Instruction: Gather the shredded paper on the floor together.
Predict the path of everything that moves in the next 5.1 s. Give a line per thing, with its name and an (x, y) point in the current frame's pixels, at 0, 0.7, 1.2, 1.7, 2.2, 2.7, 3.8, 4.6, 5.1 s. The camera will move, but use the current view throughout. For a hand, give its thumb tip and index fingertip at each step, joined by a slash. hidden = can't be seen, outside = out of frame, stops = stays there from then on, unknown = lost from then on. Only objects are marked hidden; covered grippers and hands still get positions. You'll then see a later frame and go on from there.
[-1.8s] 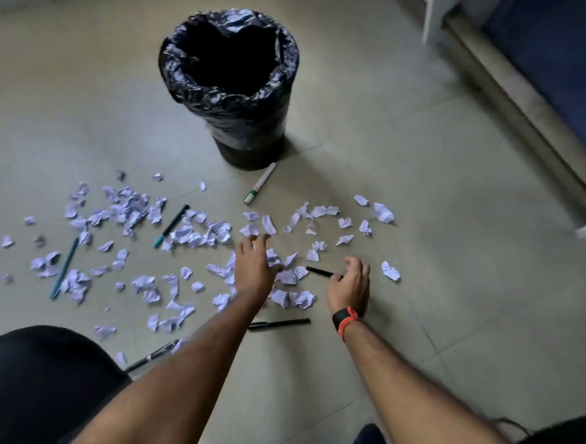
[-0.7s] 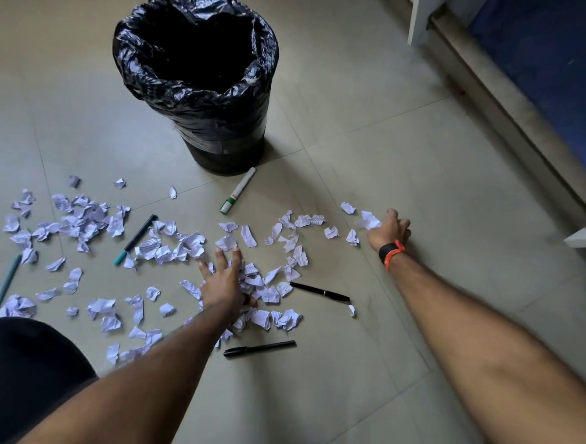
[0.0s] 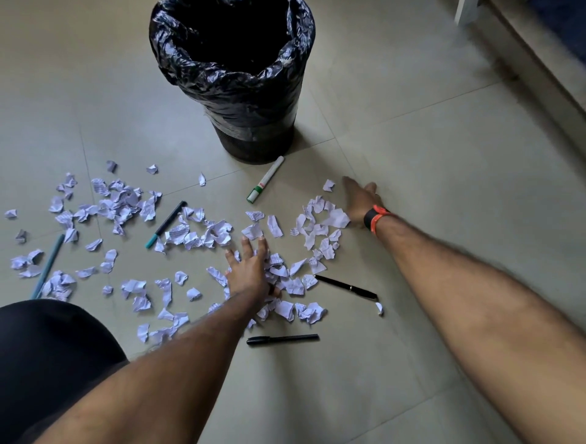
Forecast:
shredded white paper: (298, 252) (285, 254) (285, 257) (288, 262) (280, 261) (260, 260) (240, 258) (226, 262) (223, 263)
left hand: (271, 289)/(260, 236) (269, 289)/(262, 237) (266, 284)/(263, 238) (273, 291)/(262, 238) (278, 290)/(259, 245) (239, 280)/(186, 251) (237, 288)/(187, 251) (195, 284)/(192, 281) (193, 323)/(179, 313)
right hand: (352, 206)/(342, 181) (323, 244)/(306, 215) (398, 331)/(395, 316) (335, 322)/(335, 305) (301, 308)/(307, 286) (269, 296)/(279, 274) (263, 230)/(256, 216) (263, 298)/(271, 272) (266, 299)/(282, 277)

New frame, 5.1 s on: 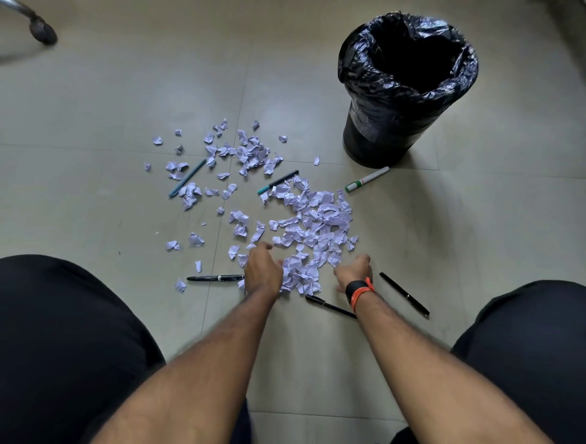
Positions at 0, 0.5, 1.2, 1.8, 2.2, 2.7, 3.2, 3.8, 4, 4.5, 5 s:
shredded white paper: (309, 229) (307, 228) (302, 225) (303, 221) (282, 217) (280, 221) (280, 224) (285, 228) (284, 228) (277, 234) (277, 240)
left hand: (279, 259)/(271, 247) (293, 273)/(275, 261) (254, 290)/(237, 285) (300, 280)/(262, 271) (293, 252)/(258, 239) (230, 241)/(209, 224) (232, 244)/(231, 201) stops
right hand: (335, 270)/(352, 261) (299, 266)/(312, 251) (335, 256)/(347, 240) (336, 245)/(358, 227) (304, 240)/(308, 213) (339, 214)/(341, 193) (328, 200)/(326, 191) (320, 174)/(315, 165) (313, 185)/(309, 187) (293, 189)/(285, 189) (284, 200)/(272, 196)

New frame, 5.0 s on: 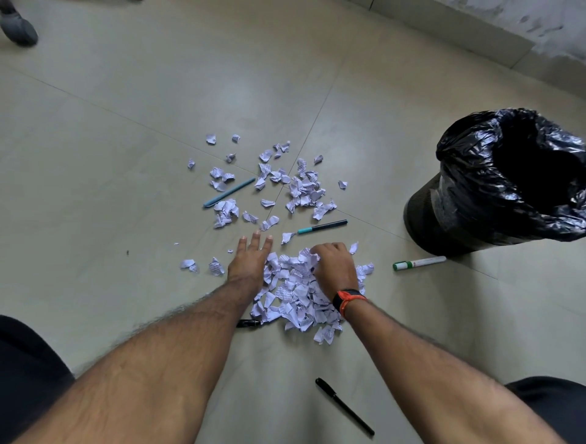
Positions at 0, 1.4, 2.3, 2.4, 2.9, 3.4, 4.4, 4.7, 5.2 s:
shredded white paper: (300, 293) (313, 286) (308, 279) (309, 280) (313, 283) (311, 279) (293, 283) stops
left hand: (256, 284)/(268, 232) (249, 265)/(237, 209) (249, 261)/(237, 205) (249, 261)/(237, 205) (241, 249)/(236, 202) (247, 256)/(237, 205) (223, 270)/(235, 256) (206, 251)/(209, 242) (183, 242)/(179, 223)
right hand: (328, 259)/(315, 248) (303, 172)/(305, 167) (285, 184)/(266, 178) (287, 177)/(269, 166) (244, 144)/(233, 122) (232, 167)/(210, 147) (216, 241)/(206, 230) (248, 209)/(232, 197) (242, 214)/(223, 200)

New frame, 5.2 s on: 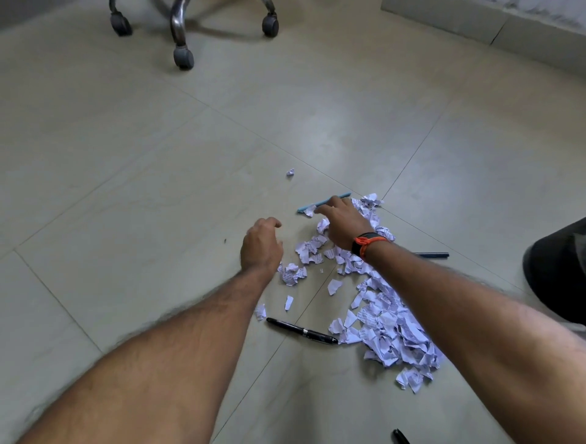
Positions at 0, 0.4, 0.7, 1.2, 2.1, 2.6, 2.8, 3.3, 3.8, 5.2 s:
shredded white paper: (380, 311) (383, 313) (383, 310) (379, 279) (366, 296) (357, 295) (362, 295) (360, 292) (357, 293) (341, 292)
black pen with silver trim: (302, 331) (302, 331) (302, 331) (302, 331) (302, 331) (312, 328) (310, 330) (310, 346) (287, 352) (292, 361)
left hand: (277, 240)/(277, 222) (247, 260)/(235, 214) (244, 261)/(235, 214) (248, 259)/(236, 213) (255, 274)/(236, 271) (284, 294)/(270, 280) (287, 277)/(278, 269) (322, 314)/(291, 291) (294, 314)/(266, 299) (307, 239)/(312, 230)
right hand: (335, 224)/(318, 208) (334, 220)/(318, 215) (308, 189)/(293, 172) (274, 253)/(271, 253) (359, 233)/(342, 215) (363, 274)/(350, 253) (400, 277)/(391, 252) (405, 298)/(402, 275) (395, 289)/(389, 269) (339, 234)/(327, 223)

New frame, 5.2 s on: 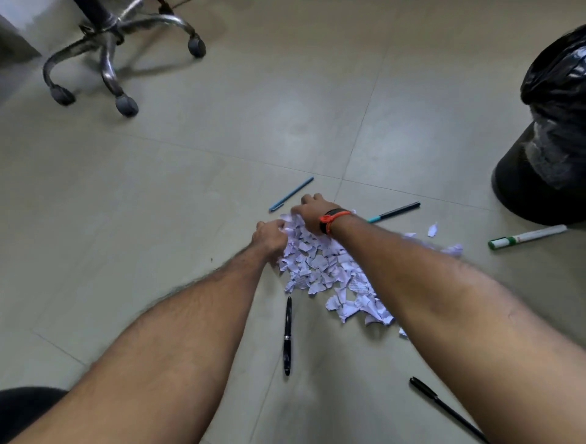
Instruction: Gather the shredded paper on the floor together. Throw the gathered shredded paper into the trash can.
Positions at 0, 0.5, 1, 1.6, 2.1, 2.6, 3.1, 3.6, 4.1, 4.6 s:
shredded white paper: (330, 270) (352, 277) (354, 277) (366, 276) (365, 272) (355, 282) (352, 261) outside outside (368, 284)
left hand: (281, 233)/(285, 223) (295, 219)/(289, 206) (309, 229)/(308, 212) (313, 233)/(298, 226) (353, 280)/(332, 234) (327, 278)/(340, 269) (337, 246)/(340, 236) outside/(573, 60) outside outside
right hand: (310, 219)/(297, 211) (374, 216)/(363, 199) (396, 225)/(393, 208) (446, 245)/(444, 230) (389, 293)/(419, 257) (392, 294)/(376, 277) (407, 254)/(404, 249) outside outside outside

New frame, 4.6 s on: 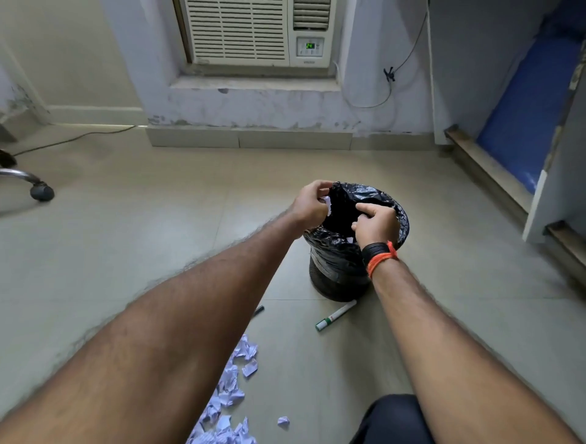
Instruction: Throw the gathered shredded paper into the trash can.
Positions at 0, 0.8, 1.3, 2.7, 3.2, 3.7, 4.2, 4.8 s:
shredded white paper: (224, 398) (224, 398) (204, 395) (313, 230) (347, 210) (208, 430) (208, 430) (202, 432)
left hand: (318, 210)/(329, 189) (226, 307)/(228, 296) (185, 426)/(152, 377) (240, 284)/(229, 284) (345, 209)/(331, 196) (314, 229)/(311, 217) (214, 358)/(214, 338) outside/(174, 441)
right hand: (364, 223)/(355, 208) (263, 288)/(255, 285) (236, 379)/(234, 334) (312, 232)/(314, 234) (365, 209)/(372, 206) (341, 225)/(338, 221) (258, 336)/(256, 329) (232, 441)/(248, 398)

